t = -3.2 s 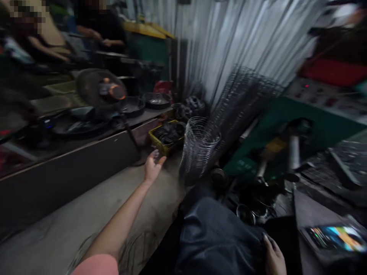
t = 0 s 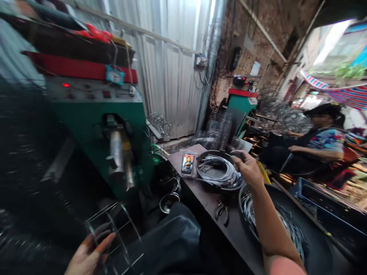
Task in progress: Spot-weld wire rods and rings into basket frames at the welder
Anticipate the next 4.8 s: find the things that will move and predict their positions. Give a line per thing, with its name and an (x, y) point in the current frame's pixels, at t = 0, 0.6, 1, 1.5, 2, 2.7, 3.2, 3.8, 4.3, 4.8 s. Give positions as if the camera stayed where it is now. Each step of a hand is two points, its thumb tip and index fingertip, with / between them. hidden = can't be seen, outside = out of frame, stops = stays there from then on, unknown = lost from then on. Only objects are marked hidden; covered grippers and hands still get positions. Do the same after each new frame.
round wire basket frame: hidden (99, 262) (100, 228) (105, 220) (113, 222) (109, 222) (109, 214) (111, 213) (110, 212) (108, 217)
curved wire handle: (231, 156) (135, 220) (142, 199) (141, 191) (141, 201) (152, 184) (141, 185) (140, 184) (139, 183) (148, 181)
right hand: (232, 158)/(230, 155) (146, 217)/(140, 218) (154, 191)/(152, 191) (151, 189)/(153, 189) (149, 208)/(147, 208) (159, 184)/(158, 185) (151, 182)/(150, 184) (149, 181)/(148, 183) (148, 179)/(148, 182) (159, 179)/(155, 175)

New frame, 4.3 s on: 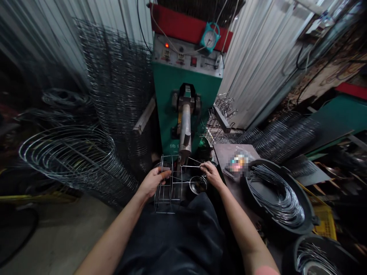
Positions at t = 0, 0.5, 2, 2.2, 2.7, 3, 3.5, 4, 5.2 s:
round wire basket frame: (169, 184) (167, 187) (169, 181) (169, 181) (170, 178) (168, 177) (169, 178) (169, 179) (153, 236)
curved wire handle: (192, 166) (197, 166) (191, 168) (190, 167) (191, 164) (191, 162) (191, 162) (190, 163) (211, 161)
left hand: (172, 172)/(170, 170) (172, 172)/(169, 172) (171, 172)/(168, 171) (172, 170)/(169, 170) (172, 165)/(169, 166) (173, 163)/(169, 164) (173, 163)/(169, 164) (173, 163)/(169, 164) (133, 213)/(141, 205)
right hand: (201, 167)/(199, 168) (207, 170)/(205, 163) (197, 171)/(193, 171) (197, 170)/(194, 170) (197, 166)/(194, 167) (196, 164)/(194, 164) (196, 164)/(194, 165) (196, 164)/(194, 165) (223, 215)/(224, 200)

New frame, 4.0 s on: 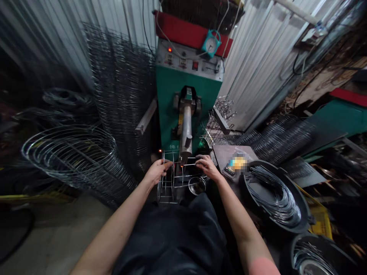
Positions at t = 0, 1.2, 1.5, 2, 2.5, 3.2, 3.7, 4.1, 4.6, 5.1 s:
round wire basket frame: (170, 178) (155, 233) (175, 244) (175, 223) (169, 222) (169, 217) (170, 188) (174, 190) (175, 187) (176, 186)
curved wire handle: (191, 163) (211, 160) (222, 166) (220, 179) (208, 186) (206, 184) (192, 168) (190, 169) (189, 167) (192, 163)
left hand: (175, 163)/(170, 163) (136, 210)/(144, 203) (155, 221)/(161, 218) (150, 207)/(163, 205) (166, 223)/(159, 210) (170, 210)/(160, 195) (171, 185)/(163, 174) (173, 181)/(165, 171) (175, 177)/(167, 169) (175, 174)/(168, 167)
right hand: (197, 164)/(195, 164) (222, 214)/(224, 199) (207, 241)/(204, 231) (207, 254)/(199, 243) (191, 244)/(187, 237) (207, 204)/(206, 193) (194, 172)/(194, 166) (191, 169)/(191, 169) (189, 166)/(191, 167) (194, 167)/(196, 162)

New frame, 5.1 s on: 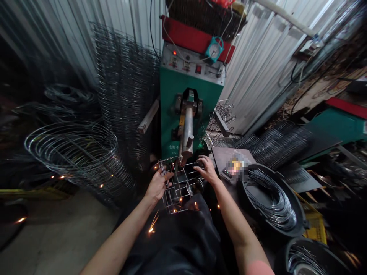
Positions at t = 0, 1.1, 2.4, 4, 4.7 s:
round wire basket frame: (175, 185) (173, 177) (166, 274) (164, 260) (168, 254)
curved wire handle: (191, 163) (191, 158) (199, 201) (180, 174) (181, 165)
left hand: (174, 173)/(167, 166) (170, 166)/(164, 160) (121, 206)/(121, 180) (168, 180)/(173, 173) (169, 169)/(175, 163)
right hand: (193, 167)/(195, 162) (190, 162)/(193, 164) (189, 207)/(190, 199) (190, 183)/(185, 175) (191, 170)/(187, 166)

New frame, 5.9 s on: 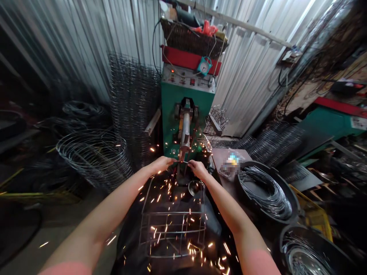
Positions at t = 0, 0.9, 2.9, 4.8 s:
round wire basket frame: (173, 232) (180, 227) (172, 225) (167, 224)
curved wire handle: (181, 161) (184, 161) (187, 178) (187, 175)

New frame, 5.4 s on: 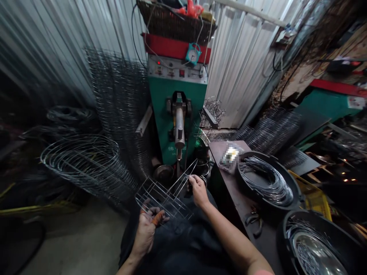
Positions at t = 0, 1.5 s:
round wire basket frame: (162, 203) (162, 189)
curved wire handle: (190, 167) (182, 160)
short wire rod: (188, 176) (180, 163)
left hand: (164, 212)/(150, 198) (161, 189)/(150, 183)
right hand: (189, 176)/(188, 182) (182, 161)/(182, 164)

